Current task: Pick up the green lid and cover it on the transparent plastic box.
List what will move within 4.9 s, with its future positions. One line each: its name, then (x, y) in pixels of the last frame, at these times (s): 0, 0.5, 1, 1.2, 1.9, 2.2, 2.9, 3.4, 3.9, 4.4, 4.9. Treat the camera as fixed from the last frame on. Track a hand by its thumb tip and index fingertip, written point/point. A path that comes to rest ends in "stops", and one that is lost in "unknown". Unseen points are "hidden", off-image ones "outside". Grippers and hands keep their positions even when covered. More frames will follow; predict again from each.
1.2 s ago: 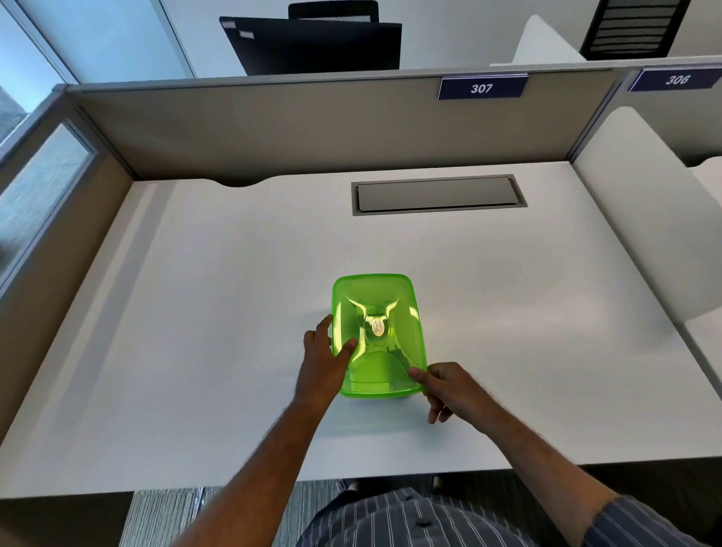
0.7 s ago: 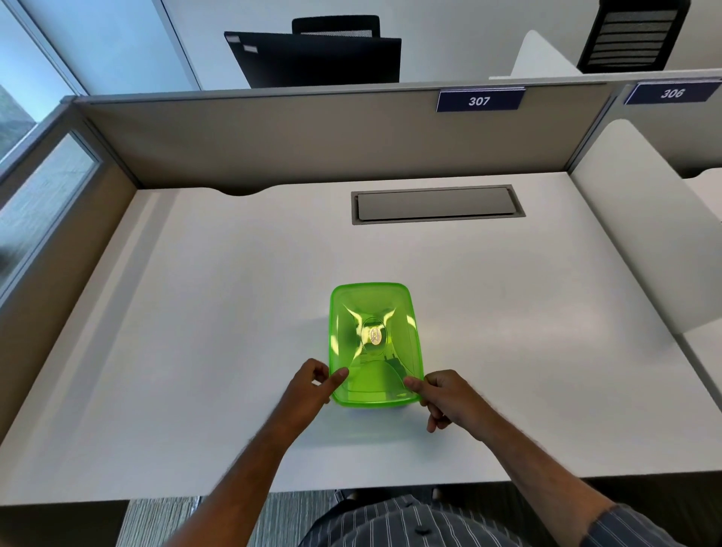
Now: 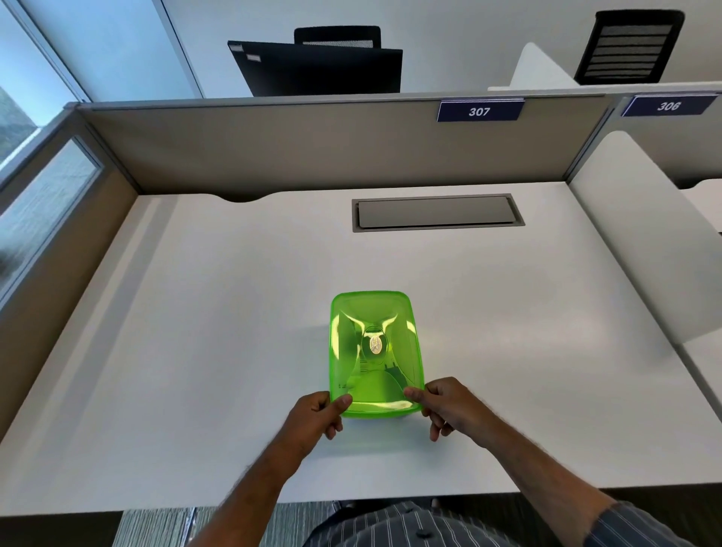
green plastic lid: (376, 352) (375, 352) (375, 352) (376, 353) (376, 357) (377, 356) (375, 354) (375, 349) (381, 345) (384, 346) (386, 319)
transparent plastic box: (376, 362) (376, 362) (376, 362) (376, 362) (376, 362) (376, 362) (374, 362) (375, 359) (380, 356) (384, 358) (386, 331)
left hand: (353, 398)/(339, 414) (350, 400)/(336, 423) (337, 301)/(331, 312) (343, 284)/(335, 303) (340, 277)/(338, 294) (340, 277)/(337, 295) (378, 285)/(359, 295) (341, 291)/(325, 310) (322, 320)/(319, 341) (322, 329)/(323, 352) (326, 301)/(327, 323)
right hand: (405, 392)/(426, 413) (406, 392)/(426, 414) (401, 309)/(412, 323) (394, 289)/(405, 304) (394, 281)/(404, 295) (394, 281)/(405, 294) (395, 280)/(408, 303) (431, 322)/(434, 351) (439, 329)/(445, 348) (428, 330)/(432, 334) (425, 299)/(428, 297)

